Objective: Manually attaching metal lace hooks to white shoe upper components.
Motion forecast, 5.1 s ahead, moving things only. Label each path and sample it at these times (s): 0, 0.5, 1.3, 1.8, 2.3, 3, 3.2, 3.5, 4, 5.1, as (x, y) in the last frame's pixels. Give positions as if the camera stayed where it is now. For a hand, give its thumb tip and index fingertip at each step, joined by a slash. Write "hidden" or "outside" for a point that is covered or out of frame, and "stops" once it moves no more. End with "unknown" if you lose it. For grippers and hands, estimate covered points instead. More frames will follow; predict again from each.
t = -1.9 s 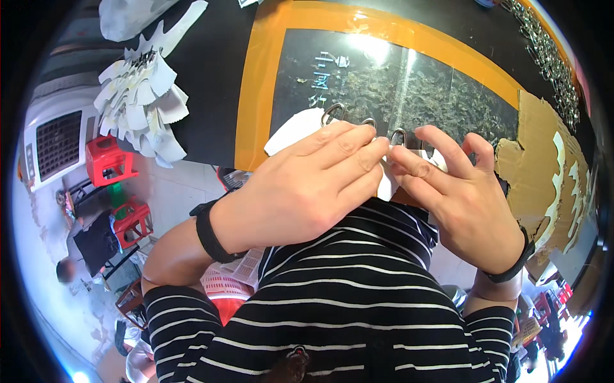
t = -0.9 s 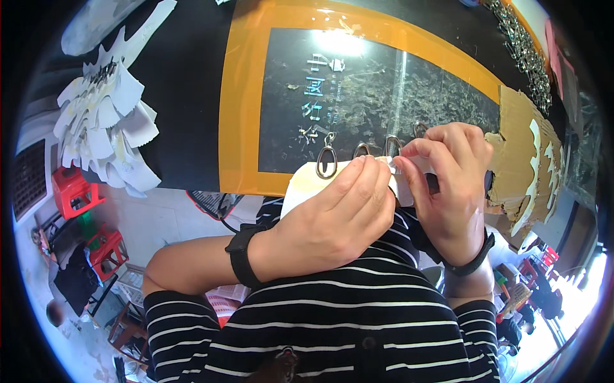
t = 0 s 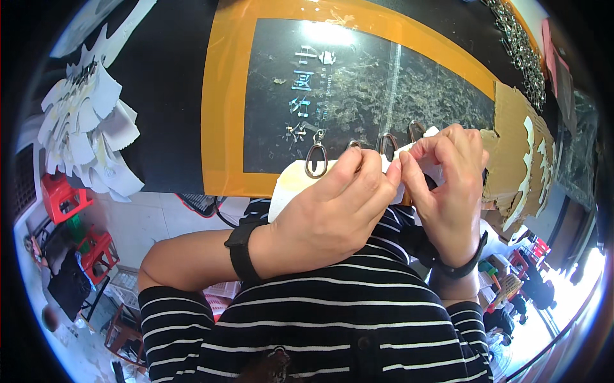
white shoe upper piece with metal lace loops: (372, 172) (373, 173) (375, 174) (375, 173) (375, 174) (369, 167) (369, 166) (371, 167) (366, 160) (354, 163)
left hand: (364, 209)/(390, 167) (367, 206)/(390, 166) (366, 214)/(384, 180) (356, 213)/(366, 190) (354, 211)/(364, 190) (352, 205)/(365, 180) (350, 203)/(363, 179) (348, 207)/(363, 180) (342, 203)/(365, 181) (334, 160)/(319, 138)
right hand: (404, 159)/(417, 157) (423, 197)/(437, 192) (432, 209)/(421, 185) (435, 204)/(451, 200) (437, 210)/(430, 189) (427, 209)/(431, 204) (425, 203)/(419, 188) (429, 198)/(422, 191) (378, 184)/(385, 121) (374, 171)/(388, 159)

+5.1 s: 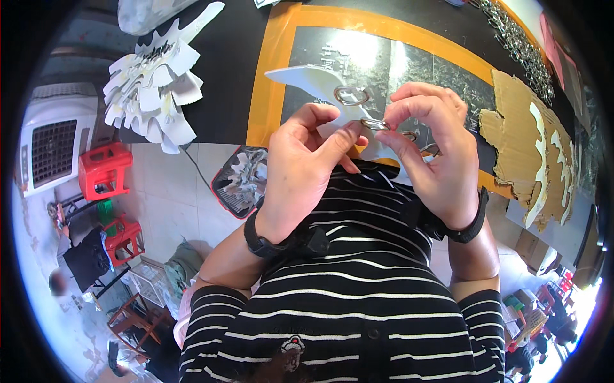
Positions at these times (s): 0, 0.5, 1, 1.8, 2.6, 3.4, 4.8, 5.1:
white shoe upper piece with metal lace loops: (369, 129) (370, 118) (379, 124) (378, 131) (390, 144) (387, 140) (378, 139) (377, 140)
left hand: (353, 126)/(343, 114) (360, 124)/(368, 112) (359, 133)/(376, 113) (355, 149)/(362, 123) (359, 154)/(361, 133) (361, 144)/(359, 135) (347, 142)/(340, 137) (353, 136)/(345, 128)
right hand: (386, 137)/(394, 119) (385, 126)/(391, 103) (396, 128)/(402, 112) (385, 138)/(384, 128) (402, 182)/(392, 154) (402, 177)/(378, 149) (395, 165)/(372, 141) (397, 165)/(373, 141)

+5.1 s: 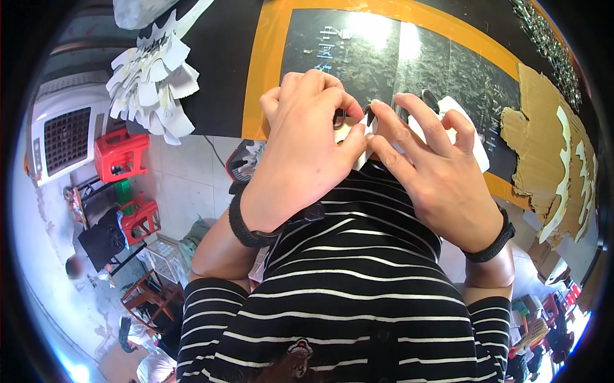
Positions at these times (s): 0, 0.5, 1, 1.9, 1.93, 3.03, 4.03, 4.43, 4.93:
white shoe upper piece with metal lace loops: (384, 134) (382, 134) (381, 138) (379, 138) (379, 138) (394, 144) (398, 147) stops
left hand: (358, 128)/(349, 119) (358, 129)/(344, 123) (351, 133)/(341, 132) (335, 133)/(336, 108) (334, 133)/(339, 107) (335, 172)/(343, 159) (360, 182)/(378, 149) (362, 178)/(380, 144) (361, 180)/(373, 143)
right hand: (405, 163)/(379, 135) (404, 164)/(378, 136) (399, 168)/(376, 143) (395, 172)/(372, 148) (394, 172)/(372, 150) (403, 188)/(396, 179) (398, 156)/(406, 152) (398, 153)/(410, 152) (421, 193)/(426, 180)

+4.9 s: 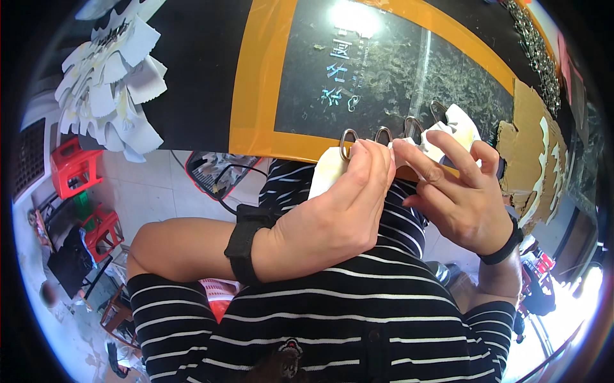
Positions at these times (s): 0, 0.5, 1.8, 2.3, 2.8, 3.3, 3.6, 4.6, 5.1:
white shoe upper piece with metal lace loops: (399, 153) (398, 154) (391, 148) (396, 151) (395, 153) (425, 151) (430, 151) (427, 143) (425, 132)
left hand: (361, 190)/(374, 150) (355, 196)/(372, 159) (341, 189)/(363, 173) (337, 208)/(367, 177) (347, 201)/(367, 174) (339, 170)/(364, 160) (362, 169)/(365, 128) (417, 150)/(399, 122) (398, 129)/(397, 116)
right hand: (417, 198)/(424, 187) (437, 198)/(420, 169) (416, 197)/(430, 188) (413, 203)/(419, 192) (414, 201)/(420, 197) (461, 163)/(462, 155) (464, 145)/(471, 123) (423, 107)/(413, 105) (423, 111)/(433, 113)

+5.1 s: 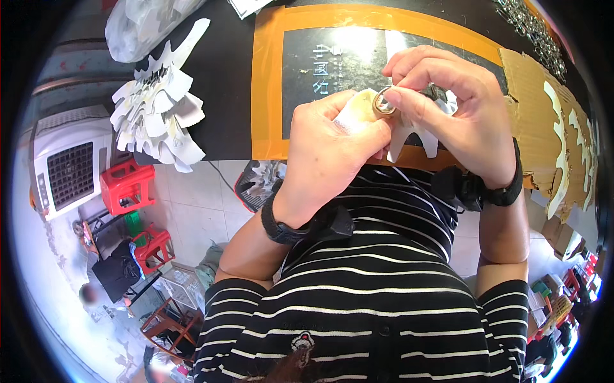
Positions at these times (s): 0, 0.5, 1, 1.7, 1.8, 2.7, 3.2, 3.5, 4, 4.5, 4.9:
white shoe upper piece with metal lace loops: (409, 120) (417, 128) (411, 133) (413, 122) (412, 120) (402, 116) (416, 119) (402, 125) (403, 132) stops
left hand: (386, 123)/(386, 113) (403, 141)/(397, 124) (386, 126)/(394, 119) (375, 127)/(380, 104) (377, 125)/(378, 99) (361, 111)/(375, 97) (375, 144)/(390, 114) (340, 160)/(352, 136) (370, 168)/(369, 144) (370, 164)/(375, 139) (372, 135)/(365, 127)
right hand: (396, 100)/(409, 100) (400, 101)/(410, 108) (399, 105)/(399, 110) (400, 103)/(386, 45) (401, 107)/(390, 40) (395, 112)/(406, 86) (404, 102)/(405, 91) (390, 123)/(385, 111) (403, 146)/(395, 130) (421, 168)/(405, 146) (423, 162)/(395, 134)

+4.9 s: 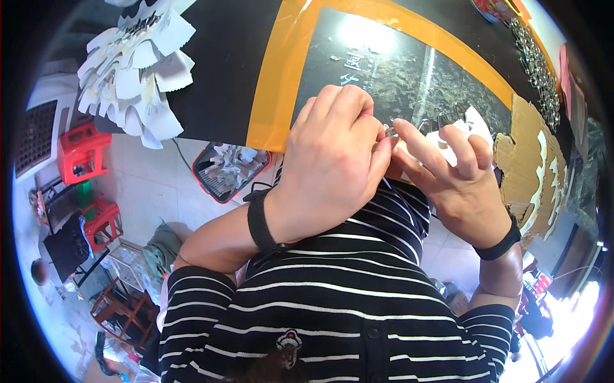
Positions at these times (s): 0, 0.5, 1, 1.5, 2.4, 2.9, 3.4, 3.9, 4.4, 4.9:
white shoe upper piece with metal lace loops: (414, 146) (411, 142) (411, 143) (410, 143) (410, 141) (425, 141) (427, 143) (425, 147) stops
left hand: (380, 142)/(376, 133) (379, 135)/(374, 129) (375, 128)/(364, 122) (368, 129)/(356, 125) (356, 113)/(341, 93) (363, 109)/(363, 89) (347, 164)/(365, 144) (362, 178)/(369, 153) (364, 181)/(389, 144) (358, 179)/(386, 142)
right hand: (419, 178)/(401, 146) (415, 173)/(396, 145) (414, 171)/(395, 147) (413, 173)/(396, 149) (418, 162)/(400, 139) (409, 182)/(398, 167) (412, 183)/(403, 173) (408, 138)/(418, 131) (404, 156)/(415, 155) (406, 143)/(418, 138)

